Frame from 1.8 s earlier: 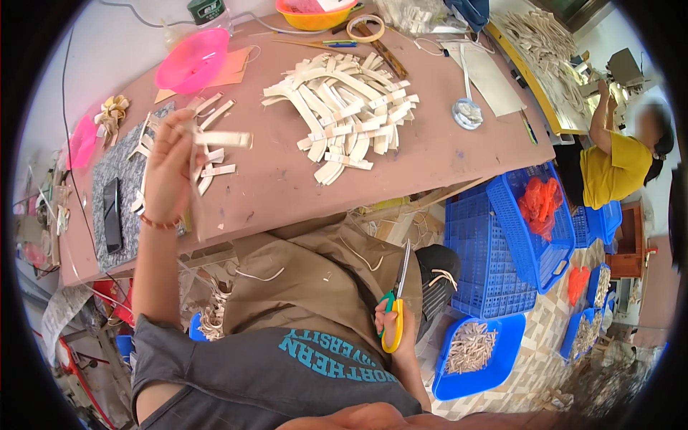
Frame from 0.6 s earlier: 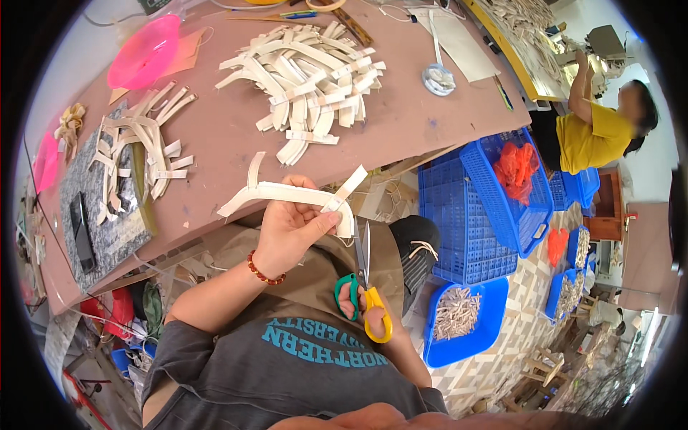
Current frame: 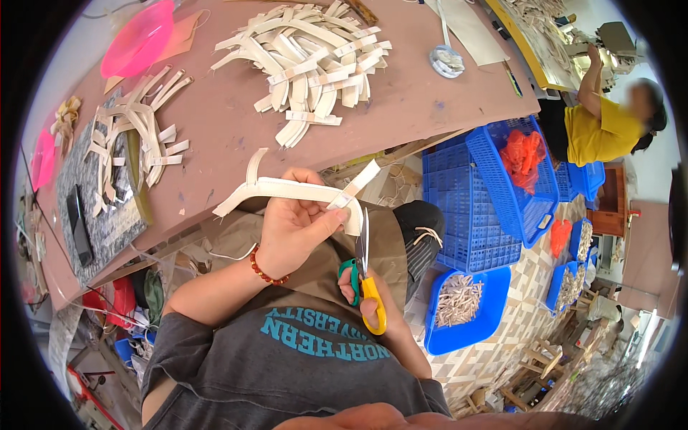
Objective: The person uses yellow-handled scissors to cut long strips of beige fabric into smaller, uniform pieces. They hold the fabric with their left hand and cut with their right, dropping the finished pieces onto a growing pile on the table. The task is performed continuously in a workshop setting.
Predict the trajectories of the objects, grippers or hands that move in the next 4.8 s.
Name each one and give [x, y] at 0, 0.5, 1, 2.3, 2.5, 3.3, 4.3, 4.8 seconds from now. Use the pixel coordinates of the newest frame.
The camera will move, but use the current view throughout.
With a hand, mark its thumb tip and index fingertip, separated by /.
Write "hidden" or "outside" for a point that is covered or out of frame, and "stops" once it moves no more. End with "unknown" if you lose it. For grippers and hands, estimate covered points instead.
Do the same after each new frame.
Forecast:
yellow and green handled scissors: [362, 275] [365, 277] [367, 283] stops
beige branched fabric strap: [296, 190] [299, 193] [303, 188] [323, 192] [327, 195] [344, 203] [345, 210] [355, 224]
left hand: [340, 215]/[322, 188] [343, 219]/[325, 192] [341, 222]/[330, 191] [342, 244]/[345, 220] [340, 247]/[343, 223] [349, 240]/[359, 211] [339, 219]/[353, 189] [347, 239]/[361, 212]
right hand: [370, 306]/[343, 282] [370, 305]/[345, 288] [368, 310]/[354, 304] [362, 313]/[359, 308] [357, 312]/[356, 309] [377, 311]/[348, 292] [366, 305]/[352, 293] [371, 308]/[344, 273]

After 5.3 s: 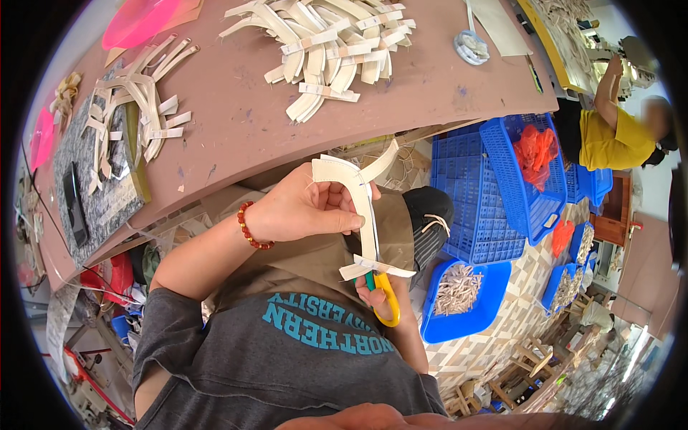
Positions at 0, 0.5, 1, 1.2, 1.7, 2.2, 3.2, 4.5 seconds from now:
yellow and green handled scissors: [377, 276] [372, 271] [372, 266] [373, 267] [372, 268] [366, 268] [365, 268] [376, 269]
beige branched fabric strap: [364, 215] [360, 216] [354, 221] [355, 224] [351, 222] [348, 228] [345, 235] [359, 228]
left hand: [358, 226]/[376, 197] [360, 203]/[367, 180] [353, 213]/[364, 193] [355, 216]/[365, 196] [345, 210]/[358, 190] [339, 213]/[337, 212] [336, 224]/[333, 225] [362, 217]/[360, 180]
right hand: [360, 292]/[357, 267] [359, 288]/[353, 273] [359, 291]/[356, 277] [364, 297]/[354, 282] [356, 291]/[362, 286] [350, 293]/[361, 285] [346, 298]/[369, 276] [375, 299]/[359, 281]

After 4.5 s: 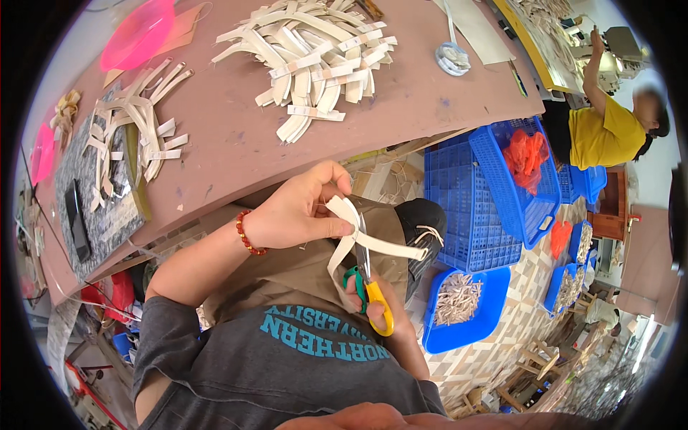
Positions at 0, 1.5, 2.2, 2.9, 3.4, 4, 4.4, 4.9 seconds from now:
yellow and green handled scissors: [368, 279] [368, 285] [352, 264] [337, 272] [348, 263] [351, 253] [364, 256] [358, 271]
beige branched fabric strap: [348, 241] [335, 258] [220, 206] [306, 248] [273, 234] hidden hidden hidden
beige branched fabric strap: hidden hidden hidden hidden hidden [269, 56] [236, 70] [295, 169]
left hand: [350, 230]/[348, 195] [339, 248]/[338, 214] [208, 199]/[208, 168] [304, 243]/[300, 201] [265, 223]/[262, 180] [284, 87]/[269, 81] [269, 105]/[273, 100] [336, 202]/[338, 184]
right hand: [368, 308]/[353, 292] [355, 310]/[356, 301] [340, 289]/[340, 279] [339, 303]/[329, 293] [335, 283]/[336, 281] [341, 271]/[339, 271] [356, 276]/[346, 272] [361, 303]/[339, 281]

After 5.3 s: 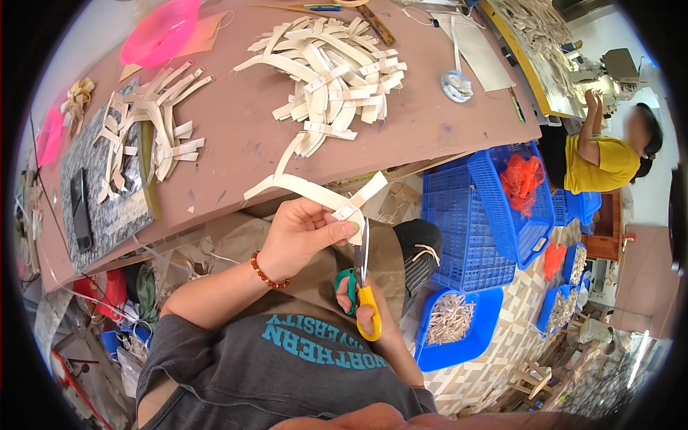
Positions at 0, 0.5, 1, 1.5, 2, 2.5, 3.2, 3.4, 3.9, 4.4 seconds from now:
yellow and green handled scissors: [360, 283] [363, 287] [362, 290] [367, 293] [366, 296] [365, 297] [364, 300] [365, 300] [365, 298] [364, 292]
beige branched fabric strap: [312, 191] [313, 192] [322, 197] [326, 198] [329, 203] [331, 207] [332, 209] [333, 209] [332, 208] [341, 200]
left hand: [349, 229]/[352, 211] [346, 233]/[352, 217] [351, 239]/[357, 226] [347, 243]/[355, 228] [346, 242]/[359, 230] [345, 254]/[358, 241] [339, 258]/[351, 249] [339, 259]/[351, 250] [339, 255]/[350, 246] [341, 237]/[350, 217]
right hand: [364, 310]/[343, 293] [349, 310]/[349, 307] [373, 319]/[347, 306] [354, 314]/[355, 312] [353, 315]/[353, 313] [363, 323]/[354, 316] [372, 328]/[354, 321] [368, 326]/[355, 319] [359, 321]/[358, 313] [353, 316]/[354, 309]

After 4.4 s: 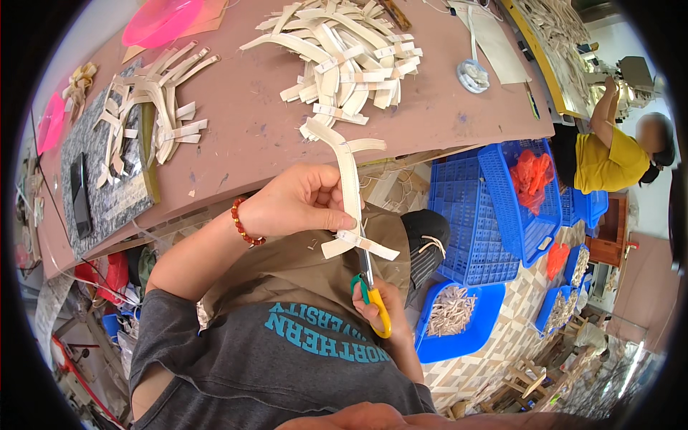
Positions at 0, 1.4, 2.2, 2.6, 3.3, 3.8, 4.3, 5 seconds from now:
beige branched fabric strap: [350, 188] [362, 209] [359, 214] [363, 227] [357, 231] [350, 238] [347, 243] [332, 254]
left hand: [348, 227]/[359, 206] [358, 230]/[371, 214] [352, 205]/[366, 183] [361, 219]/[374, 202] [364, 220]/[375, 203] [347, 214]/[355, 212] [341, 227]/[335, 228] [338, 240]/[328, 242]
right hand: [356, 308]/[357, 301] [375, 305]/[349, 284] [353, 299]/[352, 289] [364, 299]/[349, 282] [356, 300]/[352, 297] [352, 299]/[349, 297] [353, 303]/[349, 296] [349, 314]/[358, 297]

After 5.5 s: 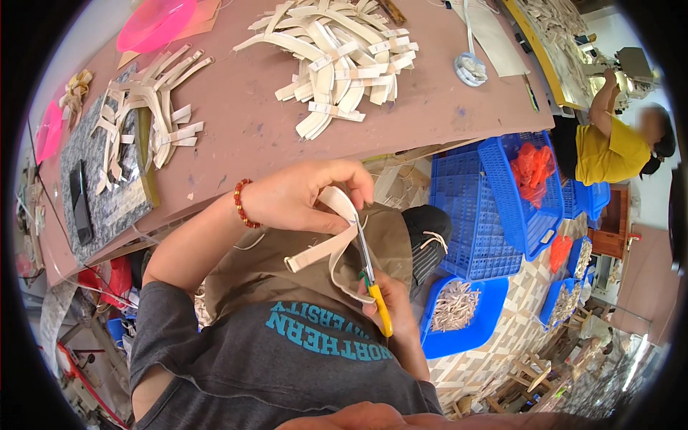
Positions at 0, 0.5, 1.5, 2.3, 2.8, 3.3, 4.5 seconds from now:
yellow and green handled scissors: [371, 279] [368, 279] [369, 280] [380, 257] [376, 256] [375, 253] [376, 283]
beige branched fabric strap: [340, 245] [346, 239] [339, 254] [282, 199] [271, 191] [135, 91] hidden
left hand: [348, 230]/[362, 207] [354, 231]/[354, 191] [346, 251]/[351, 212] [292, 145]/[311, 134] [269, 132]/[283, 120] [128, 78]/[123, 62] [307, 127]/[317, 125]
right hand: [351, 305]/[366, 291] [356, 301]/[356, 294] [356, 306]/[357, 295] [379, 273]/[361, 268] [369, 269]/[358, 268] [365, 268]/[359, 267] [360, 296]/[356, 294]

